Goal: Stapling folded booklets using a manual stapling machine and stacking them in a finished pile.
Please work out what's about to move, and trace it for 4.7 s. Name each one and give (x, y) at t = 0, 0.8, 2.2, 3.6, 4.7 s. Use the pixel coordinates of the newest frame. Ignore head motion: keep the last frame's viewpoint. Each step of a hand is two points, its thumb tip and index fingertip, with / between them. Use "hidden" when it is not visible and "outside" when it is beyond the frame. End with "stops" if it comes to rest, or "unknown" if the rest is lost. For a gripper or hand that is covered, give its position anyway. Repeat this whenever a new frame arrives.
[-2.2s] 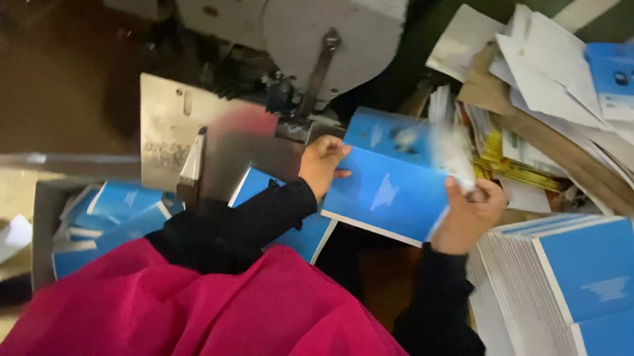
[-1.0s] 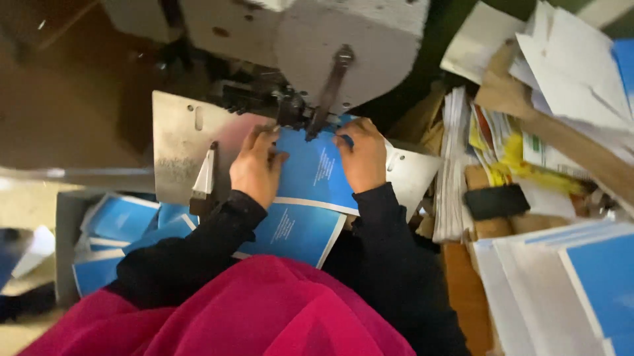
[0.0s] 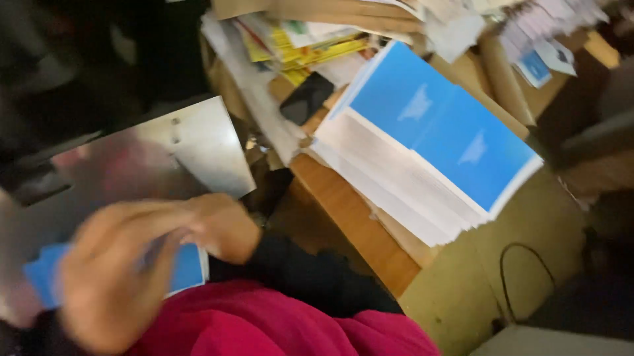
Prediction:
blue folded booklet: (178, 267) (119, 265) stops
blue folded booklet: (475, 153) (509, 186) (359, 222) (12, 225) (62, 208)
left hand: (172, 224)/(179, 218) (446, 185)/(461, 155) (303, 213)/(306, 216) outside (38, 263)/(16, 275)
right hand: (198, 233)/(181, 210) (539, 212)/(557, 215) (378, 224)/(397, 249) (52, 146)/(62, 140) (93, 206)/(42, 169)

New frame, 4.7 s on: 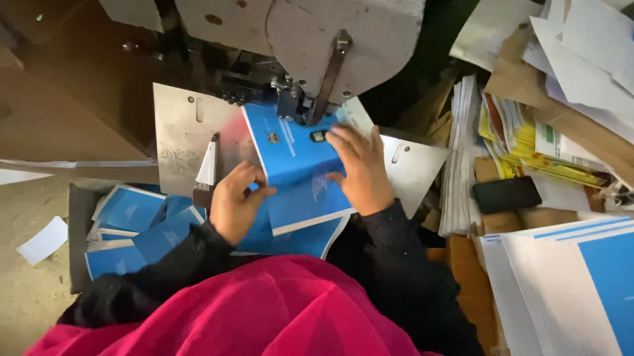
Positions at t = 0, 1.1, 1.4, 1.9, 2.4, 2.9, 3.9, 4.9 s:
blue folded booklet: (305, 163) (303, 205) (302, 216) stops
blue folded booklet: (609, 282) (632, 292) (630, 288) outside (506, 346) (493, 339) (402, 176) (274, 155)
left hand: (274, 189)/(261, 188) (597, 288)/(609, 292) (593, 285)/(607, 290) outside (499, 327)/(506, 325) (451, 292)/(457, 296) (352, 161)/(352, 164) (225, 119)/(213, 115)
right hand: (326, 178)/(327, 139) outside outside outside outside outside (454, 192)/(481, 200) (335, 130)/(338, 131)

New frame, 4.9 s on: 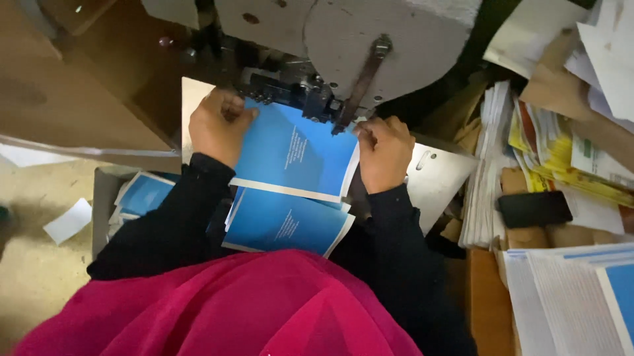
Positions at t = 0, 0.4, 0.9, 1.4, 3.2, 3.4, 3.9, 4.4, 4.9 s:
blue folded booklet: (295, 150) (338, 165) (335, 167) (301, 212) hidden hidden hidden hidden hidden
left hand: (252, 114)/(240, 110) (312, 145)/(305, 128) (306, 190)/(295, 186) (293, 243)/(295, 242) (357, 271)/(378, 258) (527, 334)/(558, 344) outside outside outside/(556, 347)
right hand: (360, 129)/(362, 130) (364, 133)/(371, 136) (355, 184)/(359, 137) (324, 233)/(328, 208) (495, 317)/(507, 308) outside outside outside outside

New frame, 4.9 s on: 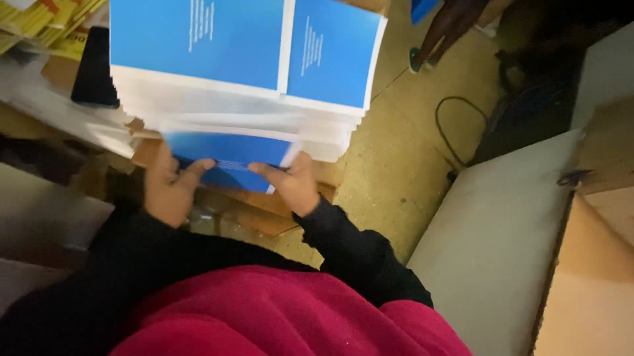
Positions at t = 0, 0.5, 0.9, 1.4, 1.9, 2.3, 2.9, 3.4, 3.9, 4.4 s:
blue folded booklet: (233, 160) (230, 153) (179, 197) (56, 258) outside outside outside outside outside outside
blue folded booklet: (198, 40) (198, 40) (198, 40) (198, 40) (198, 40) (198, 40) (198, 40) (198, 40) (198, 40) (203, 18)
left hand: (208, 161)/(197, 134) (201, 172)/(191, 157) (128, 212)/(124, 220) outside outside outside outside outside outside (142, 91)/(149, 73)
right hand: (253, 170)/(255, 146) (242, 175)/(251, 152) (155, 201)/(186, 202) (69, 224)/(91, 228) outside outside outside outside (27, 336)/outside (310, 60)/(312, 51)

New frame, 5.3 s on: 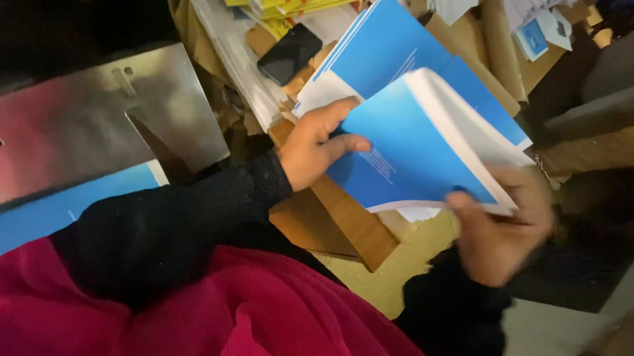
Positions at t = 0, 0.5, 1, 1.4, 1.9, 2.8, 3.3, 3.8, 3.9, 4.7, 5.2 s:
blue folded booklet: (421, 148) (366, 178) (365, 171) (282, 171) (154, 97) outside outside outside outside (68, 221) (68, 221)
blue folded booklet: (485, 99) (485, 99) (485, 99) (485, 99) (485, 99) (485, 99) (485, 99) (485, 99) (485, 99) (485, 99) (499, 149)
left hand: (371, 137)/(377, 123) (321, 175)/(323, 162) (289, 171)/(287, 173) (185, 184)/(186, 186) outside outside outside outside outside (305, 145)/(323, 137) (412, 163)/(427, 149)
right hand: (442, 186)/(472, 177) (352, 192)/(375, 188) (376, 203)/(387, 211) (289, 166)/(309, 196) (229, 126)/(240, 98) outside outside (39, 157)/outside (60, 169)/outside (387, 139)/(392, 126) (509, 180)/(519, 181)

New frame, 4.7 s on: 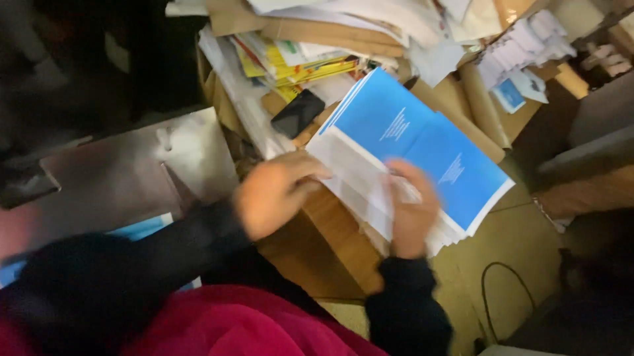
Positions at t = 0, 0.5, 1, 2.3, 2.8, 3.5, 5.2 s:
blue folded booklet: (459, 173) (472, 187) (471, 223) (280, 227) (192, 74) outside (114, 259)
left hand: (315, 183)/(329, 177) (406, 200)/(418, 188) (445, 203)/(458, 174) (230, 225)/(212, 210) (75, 144)/(91, 155) outside (96, 273)/(113, 258)
right hand: (382, 178)/(385, 168) (494, 215)/(504, 216) (512, 239)/(552, 231) (312, 213)/(340, 243) (249, 132)/(265, 118) (57, 155)/(60, 148) (137, 260)/(107, 221)

